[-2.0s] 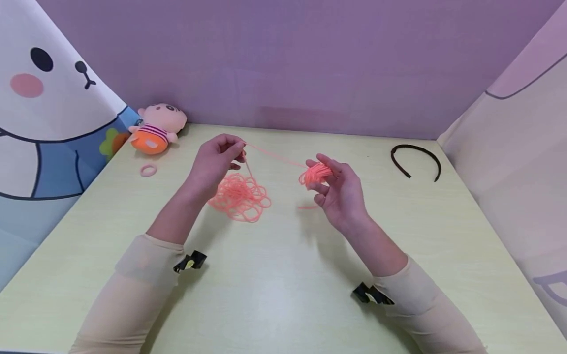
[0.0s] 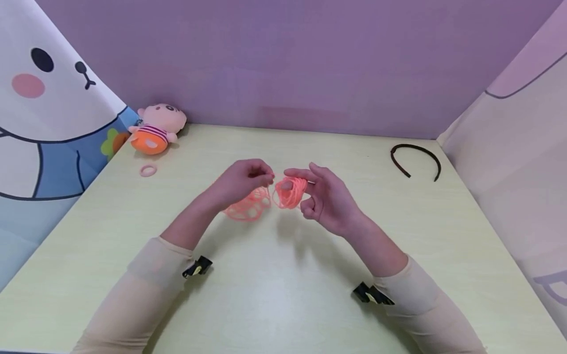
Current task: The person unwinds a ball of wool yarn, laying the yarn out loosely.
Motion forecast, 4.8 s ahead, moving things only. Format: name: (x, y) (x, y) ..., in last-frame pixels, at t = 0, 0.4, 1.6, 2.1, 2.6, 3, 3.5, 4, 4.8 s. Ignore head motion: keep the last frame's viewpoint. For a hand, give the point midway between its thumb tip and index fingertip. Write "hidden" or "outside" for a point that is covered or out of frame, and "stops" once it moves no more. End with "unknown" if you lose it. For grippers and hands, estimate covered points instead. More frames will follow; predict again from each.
coral pink wool yarn: (291, 192) (294, 193) (315, 168) (314, 177) (301, 186) (298, 189) (302, 188) (307, 182) (305, 188)
left hand: (271, 179) (262, 160) (234, 146) (216, 140) (270, 178) (274, 182) (255, 150) (240, 143) (252, 161)
right hand: (295, 170) (295, 169) (331, 154) (324, 159) (308, 167) (303, 169) (302, 168) (312, 164) (307, 169)

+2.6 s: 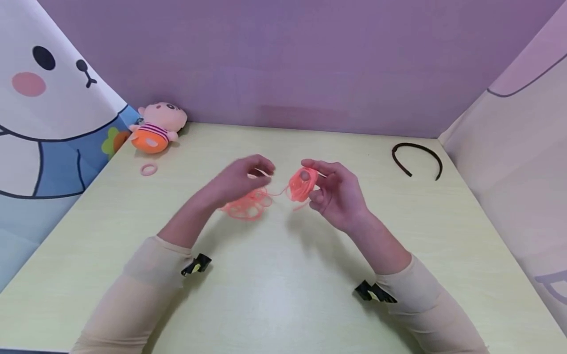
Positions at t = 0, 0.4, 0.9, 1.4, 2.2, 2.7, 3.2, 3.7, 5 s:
left hand: (270, 176) (274, 180) (256, 147) (241, 140) (253, 159) (292, 206) (279, 183) (254, 147) (221, 135)

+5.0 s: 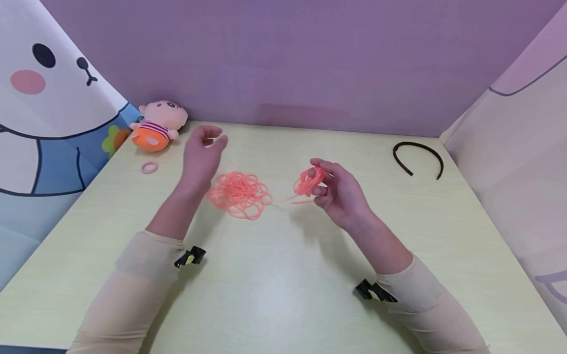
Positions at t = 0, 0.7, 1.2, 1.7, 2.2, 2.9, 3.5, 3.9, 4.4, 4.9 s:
left hand: (221, 134) (287, 201) (263, 174) (242, 147) (224, 140) (290, 196) (269, 187) (247, 157) (228, 138) (215, 140)

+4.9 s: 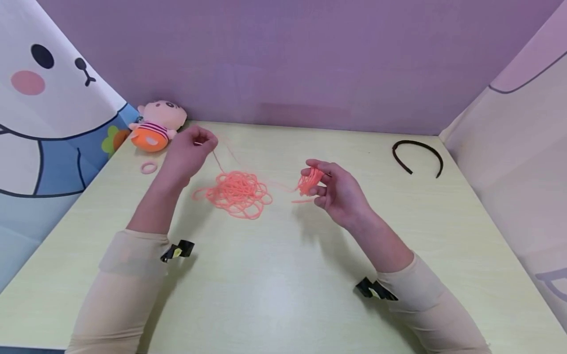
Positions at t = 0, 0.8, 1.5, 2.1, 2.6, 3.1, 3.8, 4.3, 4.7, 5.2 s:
left hand: (214, 140) (286, 191) (260, 161) (240, 155) (263, 176) (283, 196) (242, 146) (225, 139) (207, 135) (276, 188)

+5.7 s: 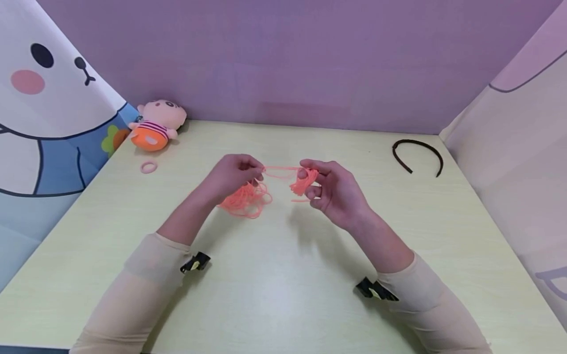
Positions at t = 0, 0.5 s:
left hand: (261, 171) (219, 136)

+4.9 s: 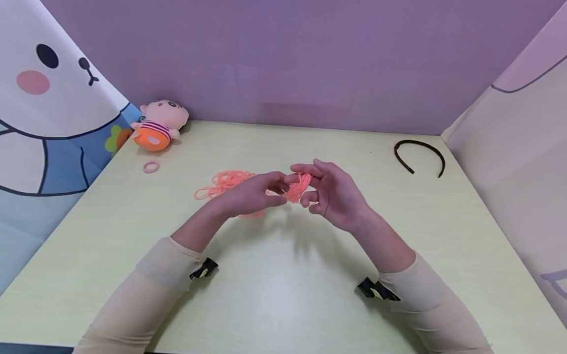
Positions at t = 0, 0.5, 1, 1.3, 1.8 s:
coral pink wool yarn: (298, 187) (297, 187) (306, 187) (308, 180) (305, 175)
left hand: (289, 194) (276, 180) (257, 150) (244, 141) (222, 137)
right hand: (302, 166) (301, 167) (304, 166) (310, 162) (312, 162)

